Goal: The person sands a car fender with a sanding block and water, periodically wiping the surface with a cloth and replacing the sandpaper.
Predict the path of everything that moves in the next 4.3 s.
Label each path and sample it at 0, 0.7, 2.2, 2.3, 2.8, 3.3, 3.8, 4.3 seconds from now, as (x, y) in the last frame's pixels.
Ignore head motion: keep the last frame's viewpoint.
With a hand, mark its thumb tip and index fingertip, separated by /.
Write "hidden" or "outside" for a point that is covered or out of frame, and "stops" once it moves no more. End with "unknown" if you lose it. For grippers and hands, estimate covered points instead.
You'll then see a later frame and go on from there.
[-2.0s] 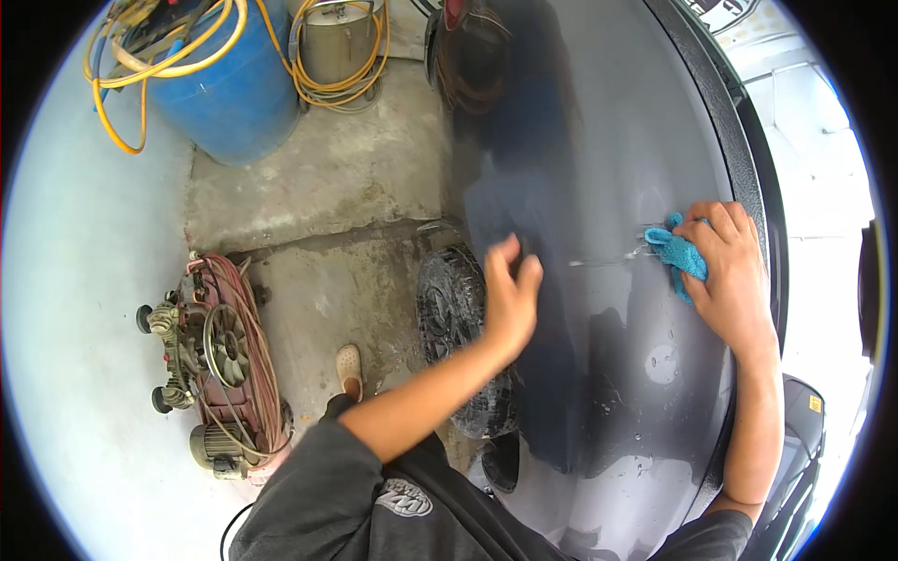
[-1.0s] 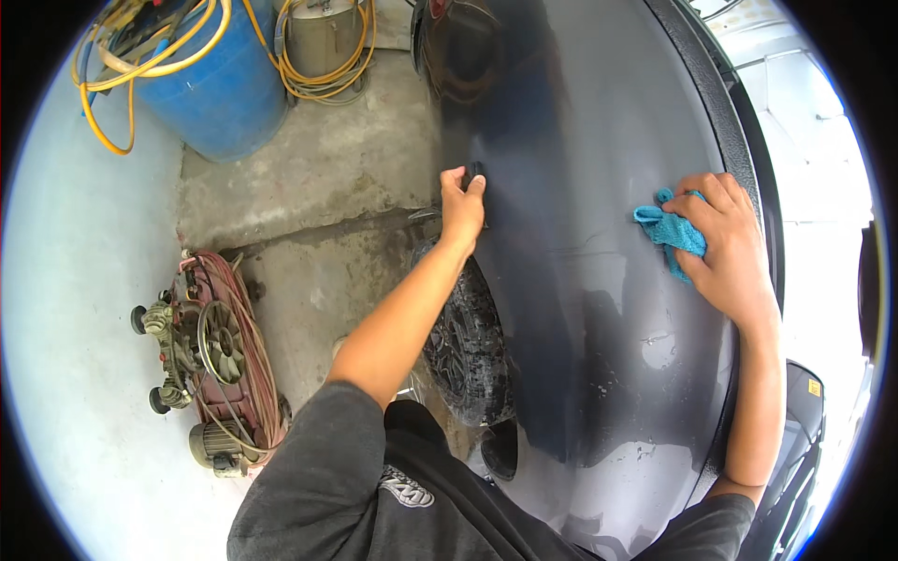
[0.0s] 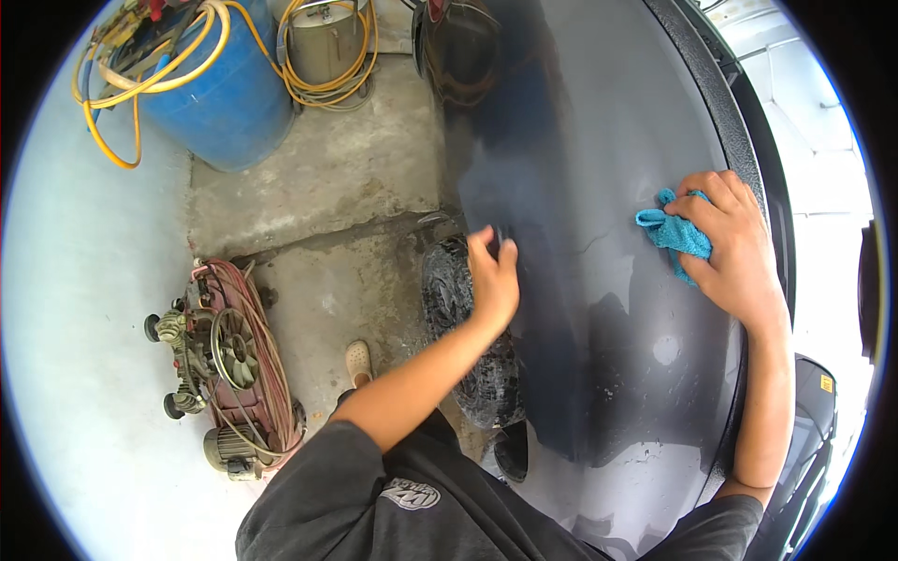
blue cloth: (673, 234) (542, 134) (372, 49) (388, 57) (626, 58) (640, 172) (659, 170) (650, 178)
black sanding block with sandpaper: (497, 248) (298, 248) (396, 47) (417, 60) (387, 242) (463, 208) (500, 211) (493, 298)
left hand: (501, 231)/(481, 220) (283, 241)/(295, 217) (383, 49)/(382, 52) (399, 57)/(400, 60) (574, 54)/(667, 80) (608, 116)/(620, 158) (658, 160)/(656, 175) (649, 167)/(641, 189)
right hand: (692, 241)/(684, 216) (542, 131)/(551, 114) (370, 50)/(419, 36) (386, 59)/(435, 54) (400, 247)/(402, 268) (468, 200)/(460, 227) (505, 202)/(496, 232) (508, 263)/(500, 292)

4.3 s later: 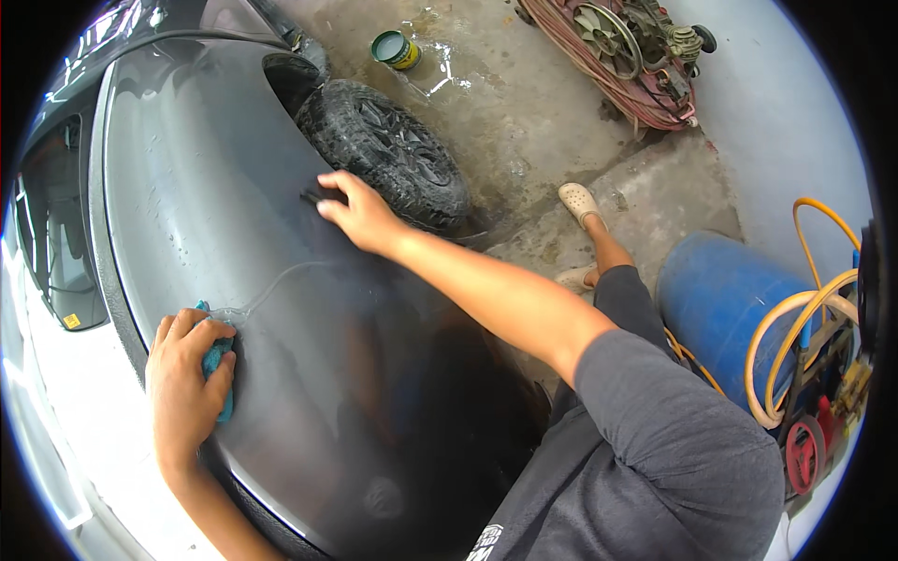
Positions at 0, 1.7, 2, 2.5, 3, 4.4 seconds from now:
blue cloth: (216, 359) hidden hidden (194, 315) (183, 319) (184, 311)
black sanding block with sandpaper: (323, 196) hidden hidden (340, 220) (353, 255) (332, 206)
right hand: (324, 232)/(322, 205) (472, 149)/(475, 128) (468, 197)/(473, 173) (342, 237)/(339, 204) (358, 274)/(351, 242) (341, 233)/(341, 204)

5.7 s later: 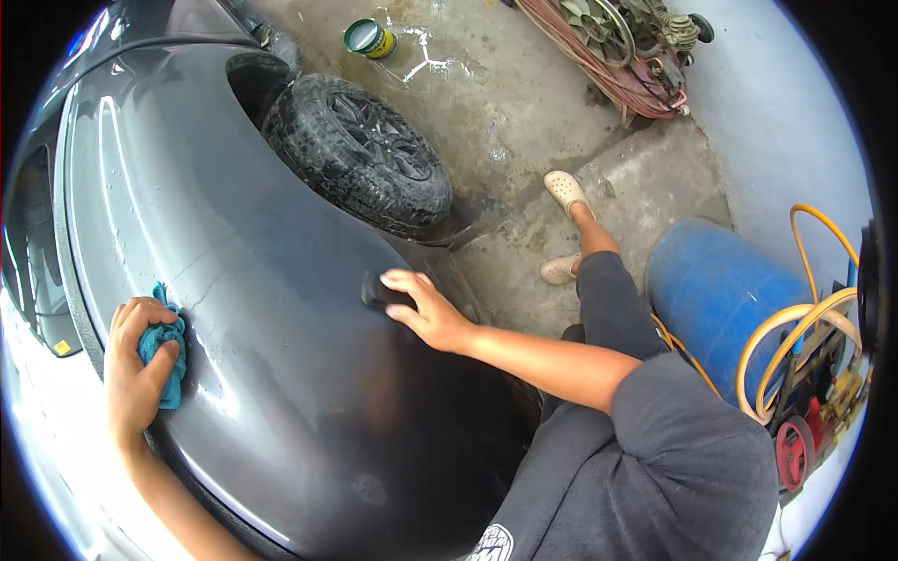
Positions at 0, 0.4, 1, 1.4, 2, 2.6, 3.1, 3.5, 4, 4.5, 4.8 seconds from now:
blue cloth: (164, 349) (162, 347) (164, 340) (167, 335) (169, 351) (114, 223) (118, 212) (114, 225) (117, 215) (117, 211) (115, 231)
black sanding block with sandpaper: (383, 292) (398, 284) (311, 208) (295, 197) (334, 320) (279, 180) (249, 128) (238, 149) (234, 102) (203, 86) (230, 212)
left hand: (166, 350)/(160, 323) (166, 351)/(160, 324) (165, 349)/(162, 321) (167, 343)/(164, 320) (170, 349)/(169, 328) (112, 217)/(121, 197) (125, 208)/(120, 205) (121, 213)/(118, 208) (121, 215)/(118, 205) (120, 212)/(118, 201) (121, 228)/(118, 217)
right hand: (384, 293)/(380, 262) (401, 293)/(397, 262) (320, 243)/(318, 211) (300, 234)/(299, 201) (335, 329)/(322, 293) (281, 204)/(282, 171) (248, 160)/(257, 134) (239, 168)/(242, 141) (229, 124)/(242, 101) (202, 110)/(212, 89) (236, 220)/(223, 181)

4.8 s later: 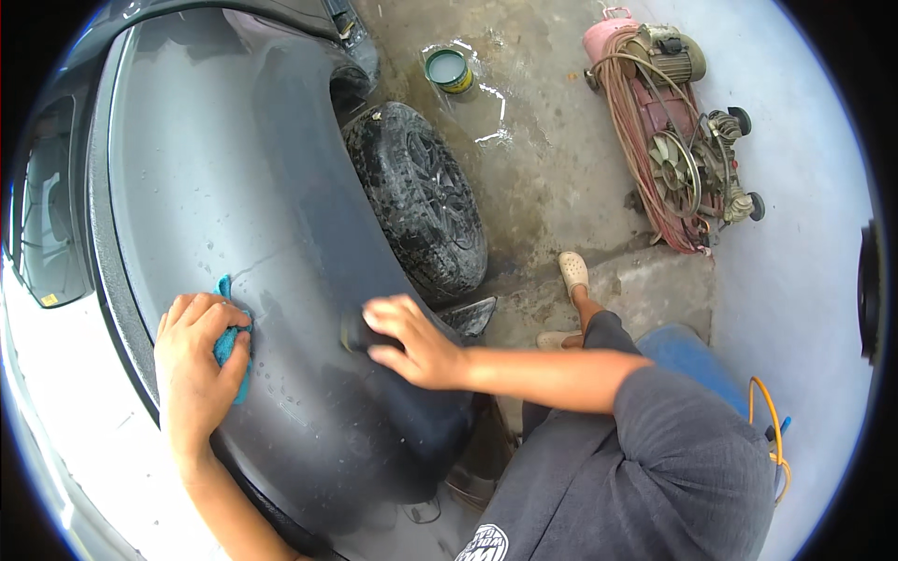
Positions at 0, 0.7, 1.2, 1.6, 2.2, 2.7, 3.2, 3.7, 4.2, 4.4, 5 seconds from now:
blue cloth: (232, 344) (233, 329) (237, 325) (234, 330) (168, 193) (302, 101) (252, 162) (191, 267) (163, 254) (165, 253) (168, 151)
black sanding block with sandpaper: (365, 332) (335, 170) (321, 140) (339, 209) (329, 204) (451, 152) (434, 180) hidden hidden hidden (304, 91)
left hand: (238, 339)/(235, 327) (237, 326)/(234, 314) (247, 332)/(238, 315) (247, 346)/(243, 325) (172, 196)/(174, 163) (304, 98)/(308, 85) (396, 283)/(402, 265) (200, 276)/(201, 242) (164, 242)/(160, 217) (166, 242)/(164, 214) (166, 164)/(178, 136)
right hand: (367, 337)/(359, 298) (332, 199)/(341, 164) (322, 162)/(332, 132) (331, 230)/(334, 188) (324, 225)/(324, 182) (443, 147)/(448, 136) (443, 189)/(422, 151) (381, 180)/(337, 142) (433, 279)/(387, 268) (456, 304)/(413, 310) (297, 116)/(309, 93)

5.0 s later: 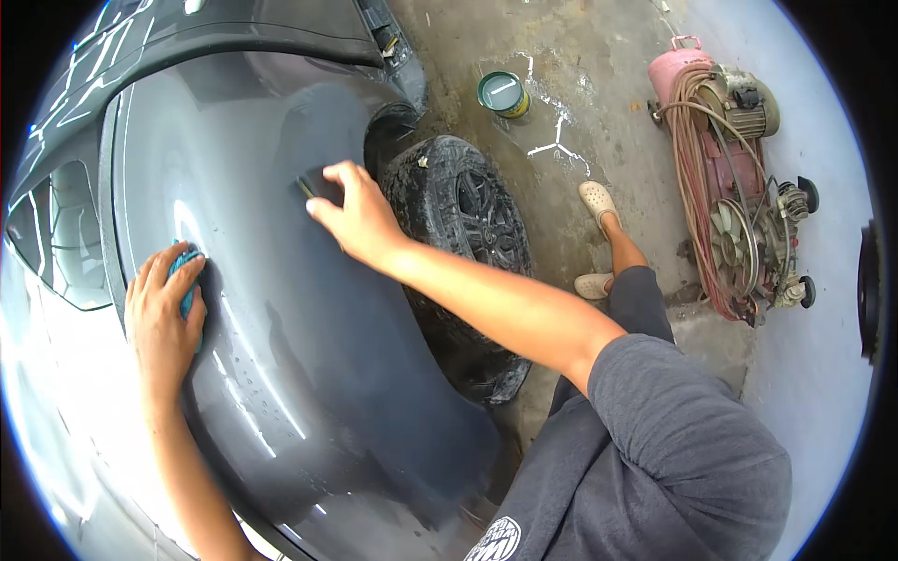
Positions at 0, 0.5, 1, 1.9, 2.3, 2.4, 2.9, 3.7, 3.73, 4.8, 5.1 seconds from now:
blue cloth: (185, 280) (188, 215) (186, 213) (183, 217) (183, 215) (184, 210) (189, 201) (183, 209) stops
black sanding block with sandpaper: (321, 188) (313, 123) (309, 187) (302, 172) (309, 162) (329, 133) (368, 98) (347, 146) (353, 126) (353, 136) (362, 260)
left hand: (187, 293)/(192, 264) (192, 211)/(186, 204) (189, 208)/(194, 187) (188, 217)/(192, 190) (188, 219)/(193, 192) (189, 216)/(193, 187) (190, 212)/(195, 180) (190, 216)/(194, 184) (190, 215)/(194, 183) (180, 207)/(188, 181) (182, 210)/(189, 184)
right hand: (316, 221)/(329, 187) (304, 151)/(320, 129) (307, 193)/(322, 161) (301, 170)/(316, 145) (307, 159)/(321, 138) (324, 135)/(338, 121) (354, 109)/(369, 103) (339, 155)/(349, 135) (342, 133)/(355, 119) (351, 157)/(351, 133) (370, 272)/(357, 237)

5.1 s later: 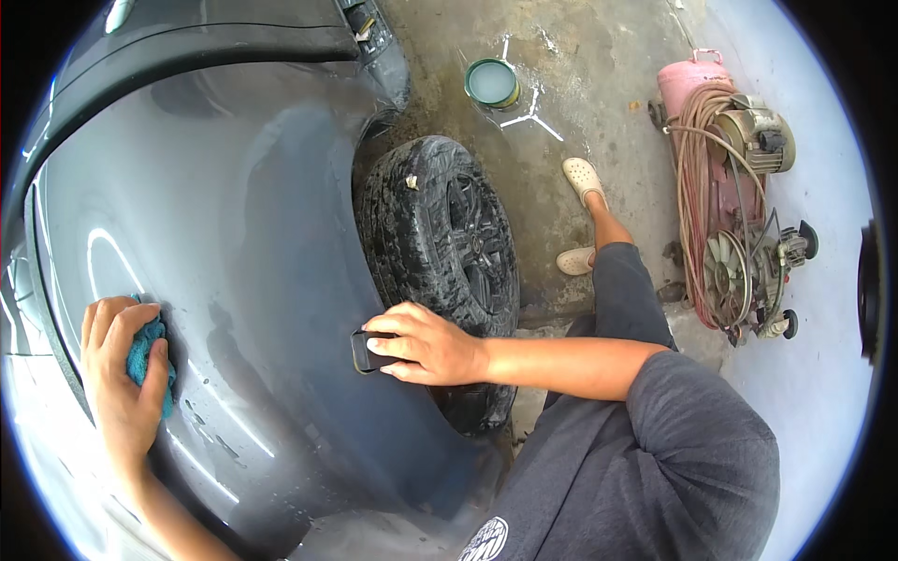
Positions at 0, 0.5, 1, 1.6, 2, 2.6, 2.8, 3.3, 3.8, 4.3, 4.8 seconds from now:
blue cloth: (149, 358) (147, 354) (147, 353) (151, 349) (148, 332) (147, 320) (147, 316) (147, 305) (96, 330) (112, 295) (118, 305)
black sanding block with sandpaper: (373, 351) (398, 364) (338, 164) (307, 259) (284, 244) (348, 96) (318, 169) (104, 164) (38, 243) (62, 212) (69, 216)
left hand: (148, 350)/(143, 316) (148, 353)/(144, 317) (148, 351)/(144, 315) (156, 357)/(149, 319) (155, 349)/(148, 309) (139, 278)/(138, 278) (149, 296)/(153, 300) (121, 252)/(118, 228) (45, 260)/(87, 233) (71, 240)/(101, 215) (74, 242)/(110, 222)
right hand: (382, 357)/(366, 329) (402, 368)/(386, 349) (333, 186)/(340, 156) (310, 266)/(309, 224) (278, 250)/(286, 207) (321, 94)/(340, 81) (298, 153)/(315, 126) (83, 159)/(104, 99) (228, 176)/(245, 117) (330, 359)/(325, 281) (312, 145)/(343, 116)

